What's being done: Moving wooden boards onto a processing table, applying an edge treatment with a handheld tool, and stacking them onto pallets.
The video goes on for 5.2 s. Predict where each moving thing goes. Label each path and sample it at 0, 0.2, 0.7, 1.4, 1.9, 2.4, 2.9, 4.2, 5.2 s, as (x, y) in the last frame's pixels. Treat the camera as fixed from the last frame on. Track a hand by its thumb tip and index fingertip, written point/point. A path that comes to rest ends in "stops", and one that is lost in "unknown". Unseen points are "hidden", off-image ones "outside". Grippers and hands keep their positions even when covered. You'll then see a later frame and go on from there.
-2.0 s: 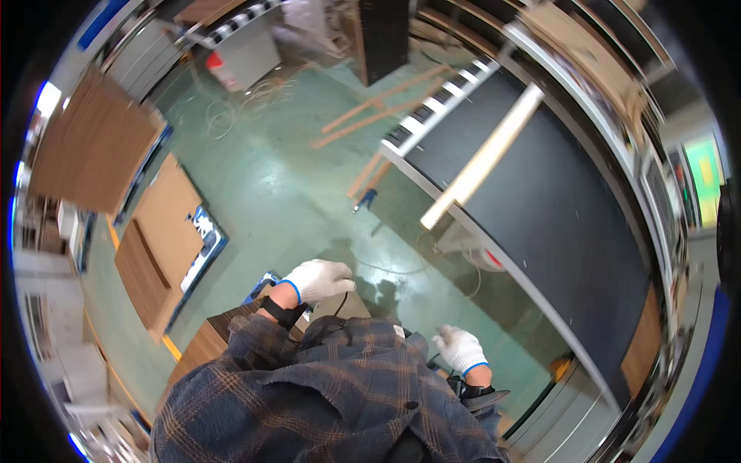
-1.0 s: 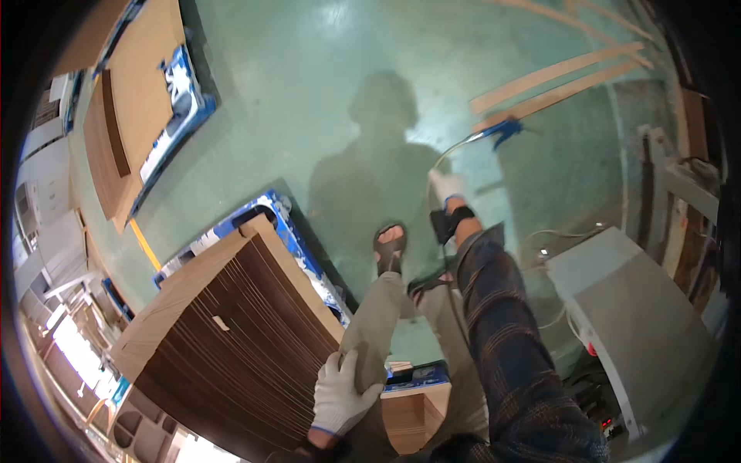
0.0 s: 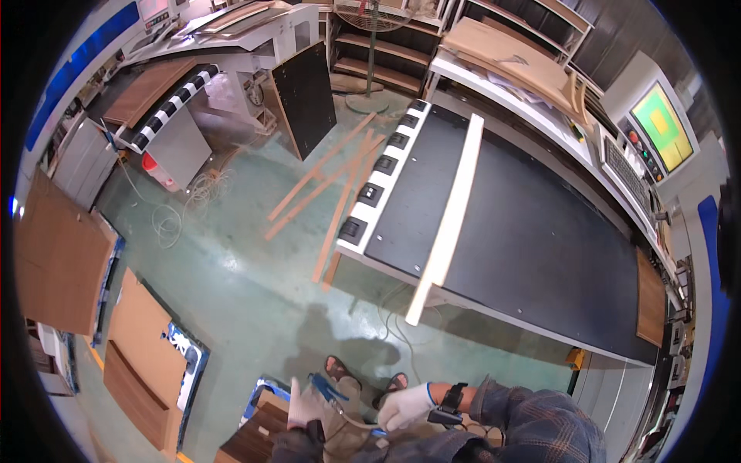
blue air blow gun with hose: (325, 389) (351, 392) (397, 271) (401, 273) (410, 275) (420, 276) (430, 278) (430, 278) hidden
brown wood-grain board: (650, 297) (650, 297) (650, 297) (650, 297) (654, 293) (650, 300) (611, 311) (541, 232) hidden
brown wood-grain board: hidden hidden hidden (584, 456) (584, 456) (584, 456) (584, 456) (584, 456) outside
left hand: (297, 382)/(324, 382) (305, 362)/(328, 364) (351, 245)/(362, 243) (347, 247)/(349, 246) (406, 370)/(408, 384) (557, 360)/(546, 359) (569, 340)/(558, 346) (379, 168)/(377, 162) (562, 437)/(556, 435)
right hand: (390, 428)/(390, 428) (422, 432)/(417, 430) (472, 332)/(465, 329) (605, 337)/(601, 333) (624, 312)/(634, 311) (602, 326)/(616, 321) (615, 381)/(607, 374) (517, 292)/(502, 303) outside

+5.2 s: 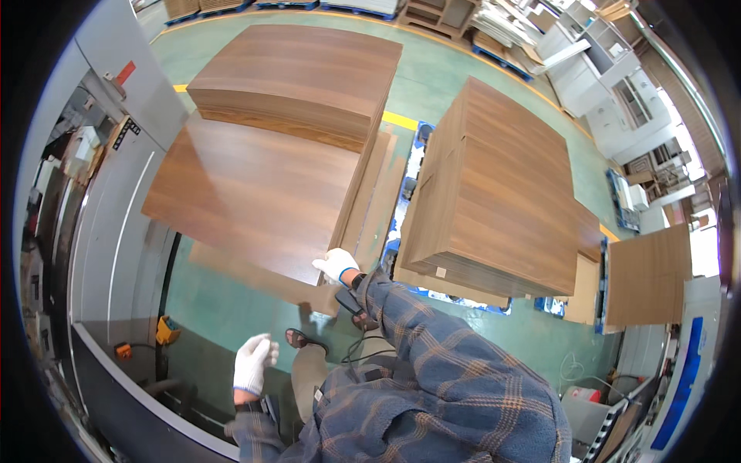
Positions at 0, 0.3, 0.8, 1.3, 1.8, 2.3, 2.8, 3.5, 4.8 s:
brown wood-grain board: (257, 194) (244, 201) (221, 228) (215, 249) (213, 266) (180, 294) (142, 346) (108, 409) (88, 414)
left hand: (266, 341)/(269, 337) (263, 279)/(268, 281) (232, 313)/(236, 309) (213, 337)/(219, 331) (185, 348)/(190, 345) (121, 393)/(135, 370) (165, 416)/(158, 399) outside/(187, 462) (151, 412)/(158, 435)
right hand: (314, 261)/(327, 271) (314, 271)/(327, 281) (284, 291)/(295, 290) (309, 257)/(331, 243) (309, 312)/(321, 309) (278, 350)/(270, 336) (208, 292)/(205, 312) (116, 351)/(112, 349) (97, 369)/(94, 382)

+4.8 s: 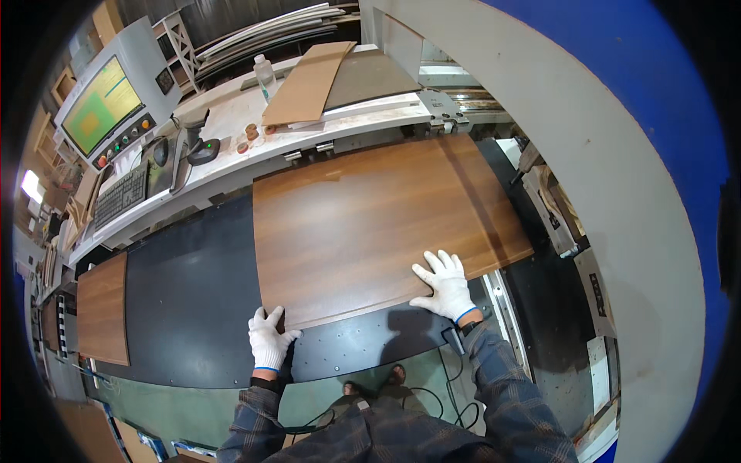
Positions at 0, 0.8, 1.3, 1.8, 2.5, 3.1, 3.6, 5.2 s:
blue air blow gun with hose: (93, 375) (93, 375) (93, 375) (93, 375) (93, 375) (93, 375) (90, 372) (71, 274)
brown wood-grain board: (382, 226) (397, 242) (381, 232) (353, 236) (213, 273) stops
left hand: (298, 336)/(277, 309) (317, 321)/(296, 296) (330, 323)/(309, 300) (336, 317)/(314, 297) (202, 408)/(206, 403) (148, 430)/(153, 428) (87, 376)/(90, 379) (109, 398)/(111, 395)
right hand: (415, 302)/(417, 267) (435, 284)/(441, 254) (445, 289)/(452, 256) (447, 282)/(450, 251) (227, 352)/(229, 340) (147, 398)/(148, 393) (110, 386)/(110, 382) (70, 282)/(71, 274)

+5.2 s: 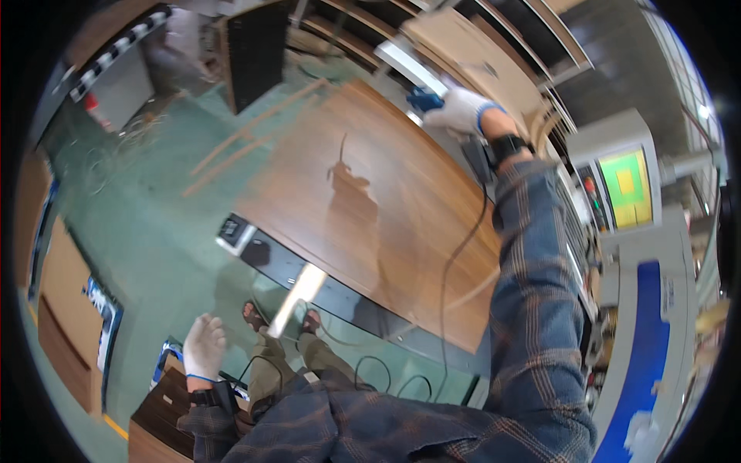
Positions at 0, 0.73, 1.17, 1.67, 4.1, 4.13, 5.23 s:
blue air blow gun with hose: (424, 101) (520, 363) (305, 318) (297, 308) hidden hidden (249, 392)
brown wood-grain board: (376, 208) (376, 208) (376, 208) (376, 208) (71, 403) (74, 408) outside
left hand: (198, 318)/(208, 313) (211, 306)/(216, 309) (206, 301)/(213, 304) (294, 363)/(300, 364) unknown
right hand: (436, 123)/(454, 126) (522, 381)/(526, 379) (305, 336)/(312, 314) (322, 310)/(315, 295) unknown

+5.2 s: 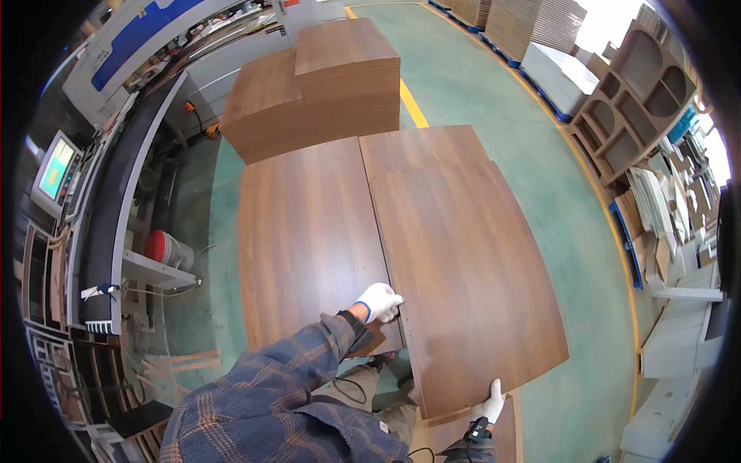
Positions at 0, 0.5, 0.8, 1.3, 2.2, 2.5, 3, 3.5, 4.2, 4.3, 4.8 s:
brown wood-grain board: (463, 260) (461, 241) (452, 230) (440, 227) (446, 223) (436, 238) (433, 239) (433, 234) (442, 227) (441, 229) (447, 241)
left hand: (401, 298)/(398, 305) (416, 362)/(409, 366) (415, 363)/(410, 368) (413, 355)/(439, 362) (422, 335)/(428, 326) (445, 347)/(447, 347) (438, 355)/(443, 357) (448, 377)/(451, 377) (468, 356)/(471, 354) (470, 353)/(472, 354) (500, 319)/(496, 318)
right hand: (497, 380)/(502, 371) (473, 353)/(472, 351) (468, 333)/(460, 345) (533, 260)/(539, 260) (509, 211)/(511, 208) (482, 212)/(487, 206) (484, 183)/(479, 191) (471, 163)/(474, 174) (446, 136)/(448, 138) (446, 135)/(446, 138) (446, 124)/(451, 132)

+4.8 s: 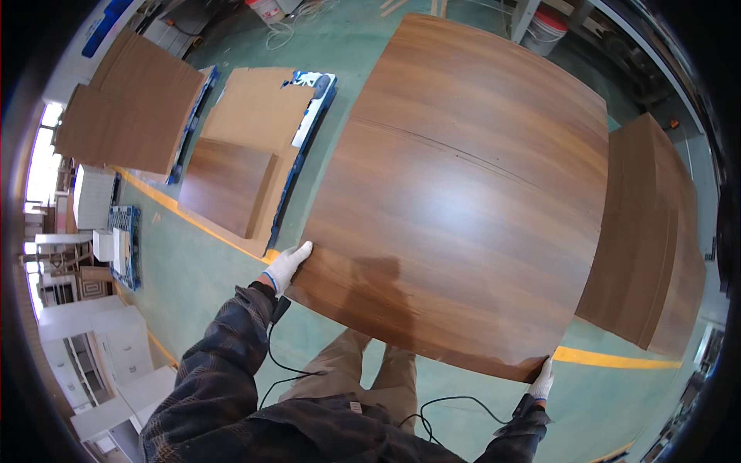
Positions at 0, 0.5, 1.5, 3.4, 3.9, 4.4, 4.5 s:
brown wood-grain board: (434, 249) (420, 257) (445, 261) stops
left hand: (309, 242)/(316, 249) (273, 248)/(286, 254) (284, 300)/(311, 291) (241, 203)/(240, 203) (353, 59)/(358, 68) (306, 49)/(307, 58) (301, 60)/(301, 68)
right hand: (552, 357)/(539, 360) (553, 367)/(543, 364) (539, 348)/(544, 344) (372, 287)/(407, 288) (423, 123)/(421, 132) (432, 25)/(451, 35) (432, 41)/(449, 53)

